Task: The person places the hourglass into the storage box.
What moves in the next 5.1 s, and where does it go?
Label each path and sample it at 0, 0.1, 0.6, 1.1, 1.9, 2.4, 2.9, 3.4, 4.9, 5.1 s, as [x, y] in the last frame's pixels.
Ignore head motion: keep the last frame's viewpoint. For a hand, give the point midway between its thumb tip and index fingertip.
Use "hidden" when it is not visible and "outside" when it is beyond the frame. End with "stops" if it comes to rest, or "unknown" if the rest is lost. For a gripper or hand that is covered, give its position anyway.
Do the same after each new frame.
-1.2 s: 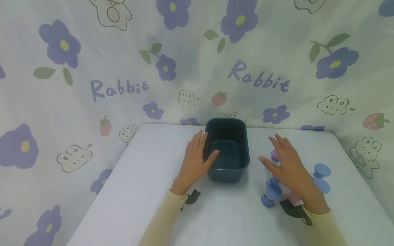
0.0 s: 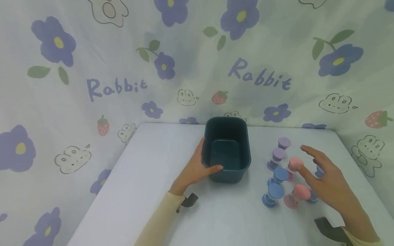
blue hourglass: [319, 172] [319, 172] [319, 172] [319, 172] [319, 175] [321, 173] [324, 168] [320, 161] [272, 138] [265, 135]
right hand: [295, 157] [301, 158] [333, 161] [327, 167] [321, 170] [322, 168] [326, 162] [323, 153] [274, 128] [266, 124]

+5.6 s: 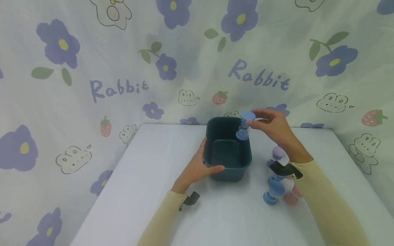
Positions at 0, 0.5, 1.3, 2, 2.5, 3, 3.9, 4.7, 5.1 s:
blue hourglass: [245, 126] [230, 126] [220, 127] [218, 133] [218, 135] [218, 136] stops
right hand: [243, 116] [227, 117] [216, 120] [213, 128] [214, 130] [214, 132] [214, 133] [232, 121] [257, 128]

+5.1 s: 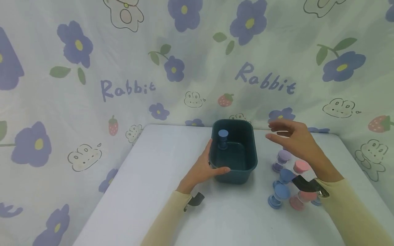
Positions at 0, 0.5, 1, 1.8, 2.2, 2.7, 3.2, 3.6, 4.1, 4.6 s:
blue hourglass: [318, 200] [318, 200] [318, 200] [325, 192] [324, 193] [325, 192] [331, 185] [333, 174] [320, 161] [299, 151]
right hand: [263, 130] [303, 148] [325, 167] [324, 185] [325, 186] [327, 186] [337, 177] [338, 167] [326, 155] [303, 145]

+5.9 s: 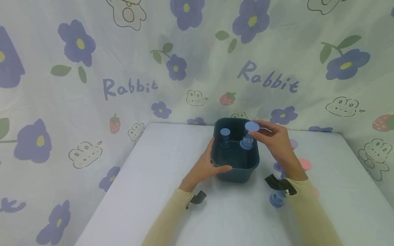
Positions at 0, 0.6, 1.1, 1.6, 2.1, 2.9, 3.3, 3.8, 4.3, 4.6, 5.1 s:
blue hourglass: [249, 135] [236, 135] [230, 135] [226, 136] [224, 135] [223, 145] [223, 147] stops
right hand: [246, 126] [231, 127] [225, 128] [221, 129] [220, 129] [219, 139] [219, 142] [218, 143] [218, 144] [218, 139] [236, 121]

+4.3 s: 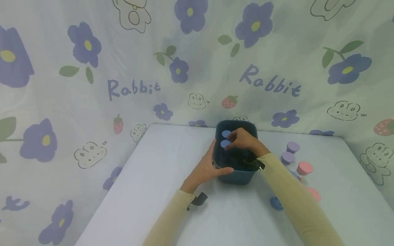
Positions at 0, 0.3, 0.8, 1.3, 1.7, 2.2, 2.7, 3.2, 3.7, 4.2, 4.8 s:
right hand: [220, 146] [220, 141] [238, 123] [274, 134] [300, 152] [315, 175] [314, 189] [309, 194] [307, 196] [306, 197] [316, 194]

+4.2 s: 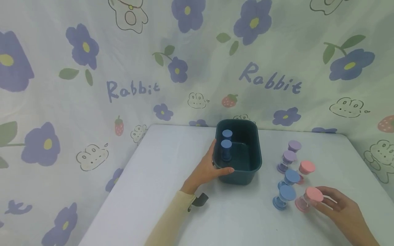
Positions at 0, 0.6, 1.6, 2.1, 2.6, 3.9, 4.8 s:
pink hourglass: [309, 199] [316, 198] [305, 174] [282, 156] [259, 145] [233, 147] [227, 151]
right hand: [309, 196] [318, 192] [309, 160] [285, 146] [258, 137] [227, 142] [222, 148]

